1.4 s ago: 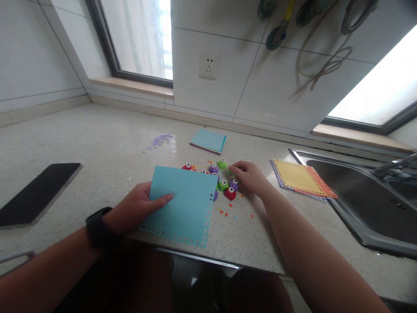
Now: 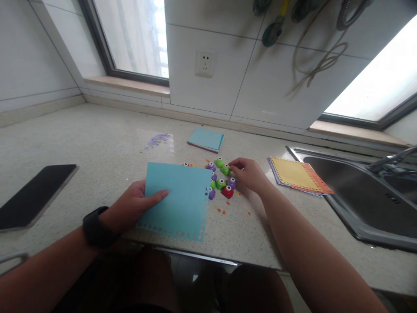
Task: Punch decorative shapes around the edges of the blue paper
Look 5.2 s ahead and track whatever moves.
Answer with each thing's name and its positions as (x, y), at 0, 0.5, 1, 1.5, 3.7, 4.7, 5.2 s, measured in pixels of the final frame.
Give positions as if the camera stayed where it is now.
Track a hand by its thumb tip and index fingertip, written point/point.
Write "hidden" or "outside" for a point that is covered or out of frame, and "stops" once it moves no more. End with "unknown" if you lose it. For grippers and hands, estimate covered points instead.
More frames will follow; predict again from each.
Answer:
blue paper sheet with punched edges: (175, 201) (169, 192) (149, 164) (157, 169) (166, 187) (169, 189) (170, 198)
red craft punch: hidden (204, 179) (204, 179) (202, 177) (224, 170) (222, 177) (221, 174)
left hand: (169, 191)/(172, 187) (162, 185)/(163, 183) (146, 169)/(142, 171) (152, 174)/(151, 175) (156, 191)/(157, 189) (158, 189)/(159, 187) (164, 187)/(156, 193)
right hand: (232, 168)/(229, 167) (232, 166)/(229, 164) (201, 181)/(197, 172) (202, 179)/(204, 178) (214, 187)/(221, 165) (214, 197)/(215, 169) (219, 177)/(216, 178)

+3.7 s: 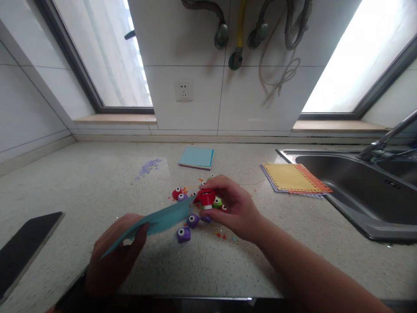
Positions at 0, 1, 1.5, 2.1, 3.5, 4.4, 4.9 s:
blue paper sheet with punched edges: (156, 221) (159, 224) (161, 234) (165, 233) stops
red craft punch: (207, 198) (205, 205) (205, 201) (196, 209) (197, 211) (197, 212) (199, 213)
left hand: (145, 228)/(147, 225) (146, 227)/(147, 223) (153, 223)/(145, 231) (156, 223)/(156, 222) (159, 222)/(158, 223) (158, 224)/(157, 222) (155, 228)/(156, 223)
right hand: (202, 216)/(204, 191) (203, 228)/(200, 196) (205, 203)/(205, 204) (193, 208)/(200, 214) (193, 210)/(205, 216) (193, 213)/(204, 215) (192, 220)/(206, 215)

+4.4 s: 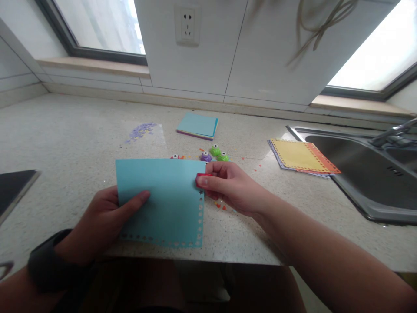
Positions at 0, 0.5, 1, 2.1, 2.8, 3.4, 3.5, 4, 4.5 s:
blue paper sheet with punched edges: (162, 202) (162, 201) hidden hidden (158, 194) (162, 198) (162, 199) (159, 193) (160, 193)
red craft punch: (202, 180) (204, 182) (213, 201) (214, 205) (222, 151) (229, 154) (229, 155) (221, 162) (218, 166)
right hand: (196, 181)/(208, 185) (195, 189)/(211, 185) (200, 221)/(214, 201) (202, 227)/(213, 206) (218, 150)/(216, 156) (223, 153)/(222, 157) (222, 155)/(222, 156) (221, 163)/(227, 155) (218, 164)/(224, 167)

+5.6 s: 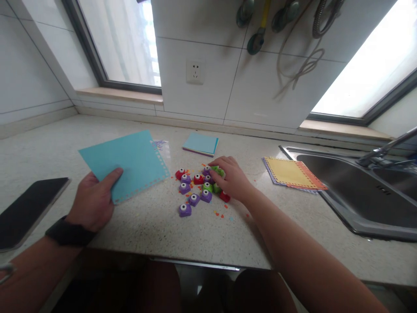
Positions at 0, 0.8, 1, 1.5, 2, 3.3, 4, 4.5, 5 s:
blue paper sheet with punched edges: (129, 165) (140, 169) (143, 172) (152, 183) (151, 183) (155, 187) (156, 188) stops
purple craft punch: (184, 189) (189, 190) (194, 178) (217, 160) (218, 161) (224, 161) (223, 163) (220, 166) (217, 165)
left hand: (125, 170)/(124, 164) (135, 173)/(132, 169) (137, 174)/(135, 171) (144, 182)/(142, 178) (143, 183)/(139, 183) (145, 186)/(139, 189) (145, 187)/(140, 188) (146, 187)/(139, 193) (148, 187)/(140, 193)
right hand: (211, 172)/(208, 169) (187, 190)/(187, 189) (194, 178)/(192, 178) (220, 159)/(223, 159) (217, 166)/(218, 157) (226, 160)/(227, 161) (224, 164)/(223, 163) (221, 165)/(221, 166) (215, 172)/(219, 163)

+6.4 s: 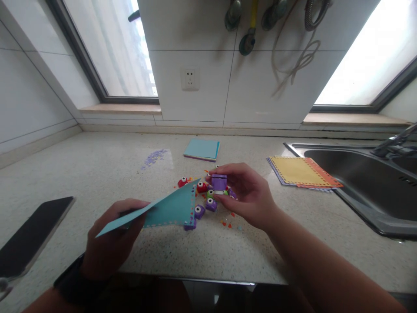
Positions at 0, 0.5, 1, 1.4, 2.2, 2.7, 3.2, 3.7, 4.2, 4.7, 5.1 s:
blue paper sheet with punched edges: (156, 211) (156, 215) (155, 218) (163, 216) (172, 219) stops
purple craft punch: (219, 183) (216, 188) (212, 190) (212, 191) (207, 194) stops
right hand: (216, 197)/(218, 174) (215, 205)/(213, 179) (211, 208)/(208, 181) (213, 196)/(208, 187) (204, 194)/(210, 200) (203, 193)/(209, 201) (204, 195)/(210, 202) stops

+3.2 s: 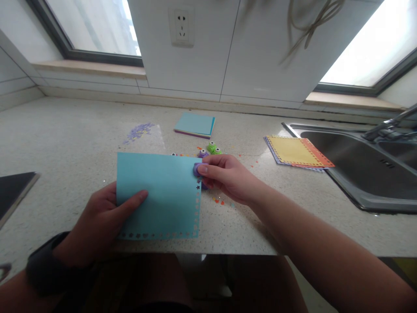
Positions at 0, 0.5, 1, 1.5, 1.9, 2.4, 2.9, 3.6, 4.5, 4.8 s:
purple craft punch: (199, 170) (199, 170) (199, 171) (200, 170) (201, 171) (201, 172) (201, 171) (201, 172) (201, 172) (207, 174)
right hand: (196, 169)/(203, 178) (197, 170)/(205, 180) (197, 171)/(204, 179) (197, 170)/(205, 177) (198, 171)/(207, 177) (198, 173)/(207, 179) (197, 171)/(209, 177) (197, 170)/(208, 178) (196, 171)/(209, 177) (198, 185)/(211, 175)

